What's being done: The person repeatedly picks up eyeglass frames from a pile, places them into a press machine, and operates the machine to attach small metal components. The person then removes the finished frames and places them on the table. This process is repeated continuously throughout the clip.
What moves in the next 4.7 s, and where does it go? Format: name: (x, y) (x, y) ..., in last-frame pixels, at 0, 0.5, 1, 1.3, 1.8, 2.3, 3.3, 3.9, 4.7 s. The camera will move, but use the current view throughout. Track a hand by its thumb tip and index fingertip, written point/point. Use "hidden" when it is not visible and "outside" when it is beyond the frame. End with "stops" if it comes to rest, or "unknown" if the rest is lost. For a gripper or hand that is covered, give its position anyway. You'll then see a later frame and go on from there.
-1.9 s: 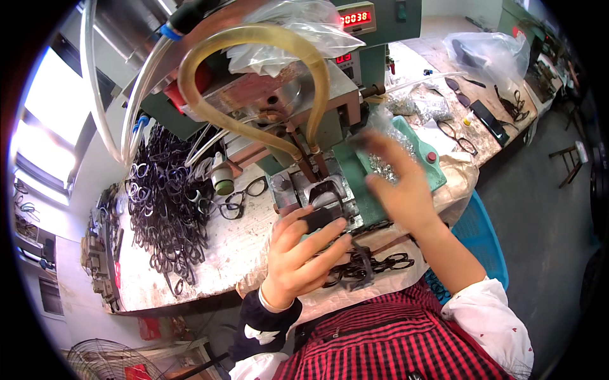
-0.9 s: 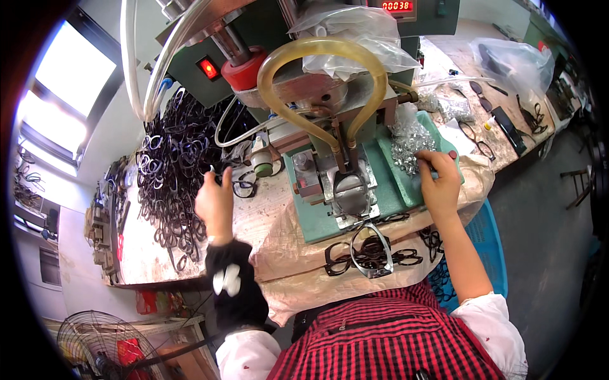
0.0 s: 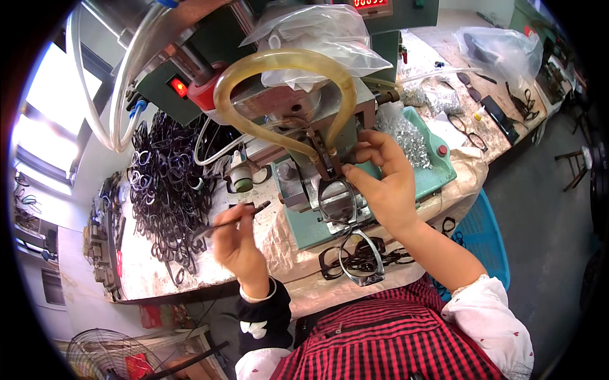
black eyeglass frame: (231, 220) (344, 244) (351, 233) (350, 231) (350, 231) (350, 231) hidden hidden hidden
black eyeglass frame: (248, 181) (248, 181) (248, 181) (248, 181) (243, 182) (244, 202) (349, 238) (349, 233) (356, 230)
left hand: (244, 217)/(238, 210) (345, 235)/(358, 231) (358, 226)/(373, 222) (322, 246)/(333, 241) (242, 187)/(240, 183) (235, 197)/(247, 197) (347, 221)/(358, 238) (350, 211)/(363, 228) (188, 220)/(186, 229)
right hand: (346, 171)/(354, 138) (379, 182)/(374, 152) (422, 172)/(422, 163) (420, 173)/(423, 169) (417, 166)/(417, 161) (364, 171)/(368, 136) (408, 179)/(396, 161) (413, 174)/(417, 169) (434, 176)/(435, 168)

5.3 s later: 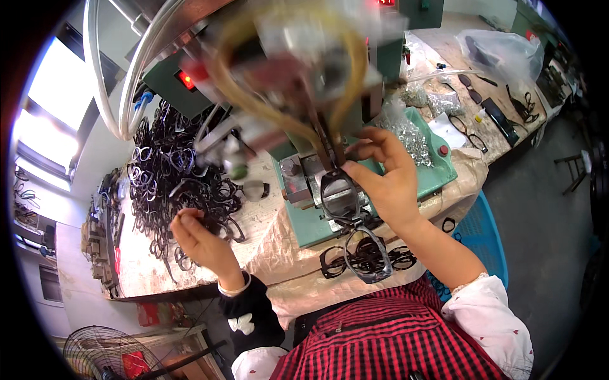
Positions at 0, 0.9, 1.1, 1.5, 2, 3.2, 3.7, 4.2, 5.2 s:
black eyeglass frame: (205, 220) (351, 229) (349, 234) (363, 225) (363, 225) hidden hidden hidden hidden
black eyeglass frame: hidden hidden hidden hidden hidden (176, 193) (350, 228) stops
left hand: (185, 219)/(190, 212) (352, 238)/(360, 228) (352, 243)/(360, 227) (350, 262)/(349, 245) (194, 202)/(193, 194) (177, 185)/(183, 182) (354, 239)/(366, 225) (240, 236)/(229, 226) (239, 202)/(240, 193)
right hand: (346, 168)/(353, 137) (436, 146)/(432, 127) (425, 174)/(423, 167) (413, 166)/(418, 163) (418, 157)/(416, 151) (379, 184)/(379, 158) (417, 142)/(419, 140) (420, 167)/(423, 161) (353, 164)/(353, 146)

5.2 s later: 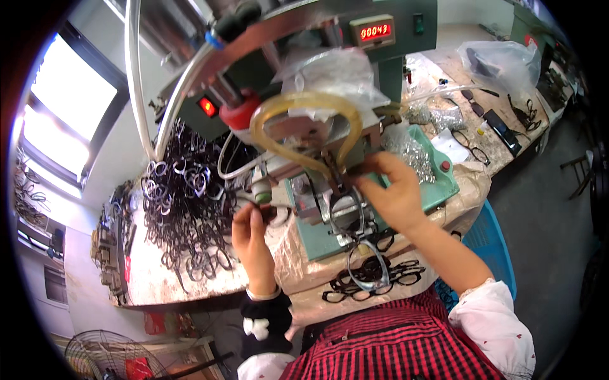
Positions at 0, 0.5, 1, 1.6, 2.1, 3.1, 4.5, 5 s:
black eyeglass frame: (265, 211) (245, 235) (362, 240) (360, 242) (360, 242) hidden hidden hidden
black eyeglass frame: hidden hidden hidden hidden (211, 251) (234, 203) (360, 240) (360, 240)
left hand: (255, 215)/(255, 207) (242, 232)/(236, 226) (360, 249)/(367, 241) (348, 268)/(345, 256) (212, 251)/(213, 238) (251, 212)/(243, 197) (211, 238)/(206, 232) (201, 197)/(201, 195)
right hand: (361, 182)/(361, 165) (351, 190)/(356, 156) (429, 164)/(436, 136) (418, 167)/(418, 166) (436, 180)/(437, 172) (347, 192)/(354, 157) (421, 175)/(419, 168) (437, 194)/(436, 186)

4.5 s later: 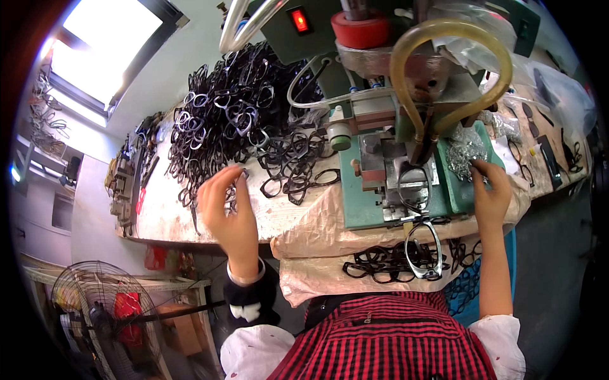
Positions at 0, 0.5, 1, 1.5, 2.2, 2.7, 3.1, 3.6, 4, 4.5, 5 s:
black eyeglass frame: hidden (240, 131) (308, 191) (405, 253) (414, 224) (418, 224) (418, 224) (418, 224) hidden hidden hidden
black eyeglass frame: hidden hidden hidden hidden hidden hidden (257, 180) (298, 171) (316, 183) (424, 220) (421, 223)
left hand: (244, 181)/(241, 174) (240, 136)/(239, 134) (279, 177)/(305, 187) (377, 201)/(398, 220) (415, 207)/(424, 226) (211, 206)/(209, 202) (250, 193)/(252, 181) (288, 178)/(292, 172) (331, 181)/(334, 173) (411, 232)/(425, 222) (357, 247)/(357, 240)
right hand: (477, 172)/(477, 164) (489, 196)/(490, 188) (424, 162)/(435, 133) (439, 188)/(442, 153) (468, 185)/(473, 182) (480, 172)/(480, 162) (488, 198)/(491, 190) (425, 163)/(439, 133) (423, 185)/(439, 136) (490, 179)/(490, 167) (480, 185)/(483, 180)

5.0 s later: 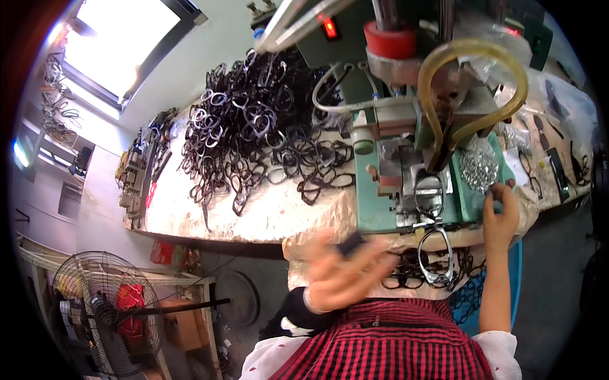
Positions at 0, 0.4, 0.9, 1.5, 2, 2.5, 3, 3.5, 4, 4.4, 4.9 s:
black eyeglass frame: hidden (229, 191) (259, 163) (318, 134) (429, 229) (429, 229) (429, 229) (429, 229) hidden hidden hidden
black eyeglass frame: hidden hidden hidden hidden (250, 190) (250, 190) (240, 192) (282, 172) (311, 143) (427, 228) (422, 231)
left hand: (370, 249)/(371, 242) (236, 186)/(229, 190) (266, 165)/(261, 166) (318, 157)/(321, 140) (420, 235)/(435, 228) (377, 251)/(380, 241) (233, 198)/(232, 188) (275, 165)/(282, 160) (315, 168)/(314, 144) (417, 238)/(434, 229) (420, 235)/(434, 227)
right hand: (489, 194)/(492, 189) (483, 185)/(486, 178) (461, 184)/(465, 169) (433, 176)/(443, 143) (499, 180)/(510, 161) (487, 194)/(490, 191) (498, 199)/(501, 194) (448, 170)/(462, 140) (431, 172)/(443, 142) (477, 195)/(473, 176) (483, 199)/(484, 193)

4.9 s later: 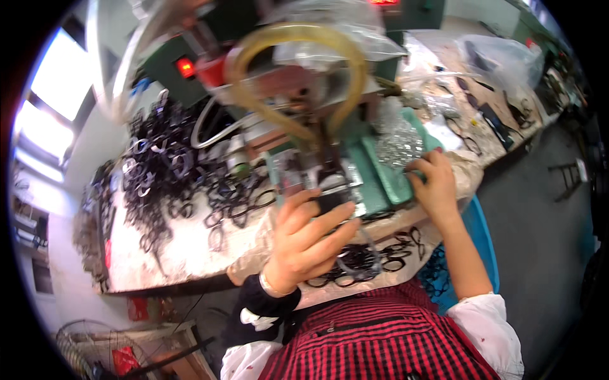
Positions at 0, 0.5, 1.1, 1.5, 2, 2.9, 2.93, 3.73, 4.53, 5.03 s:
black eyeglass frame: hidden hidden (196, 175) (289, 287) (189, 232) (344, 224) (349, 224) stops
left hand: (347, 232)/(356, 222) (176, 203)/(177, 192) (203, 182)/(204, 177) (307, 273)/(318, 272) (205, 232)/(197, 210) (338, 240)/(350, 228) (342, 235)/(354, 225) (323, 264)/(334, 257) (254, 210)/(255, 204) (180, 143)/(183, 129)
right hand: (416, 177)/(415, 171) (422, 159)/(424, 155) (418, 172)/(421, 171) (373, 158)/(373, 149) (334, 173)/(346, 131) (416, 181)/(421, 165) (416, 177)/(421, 165) (422, 172)/(424, 168) (417, 182)/(416, 172) (340, 165)/(350, 133)

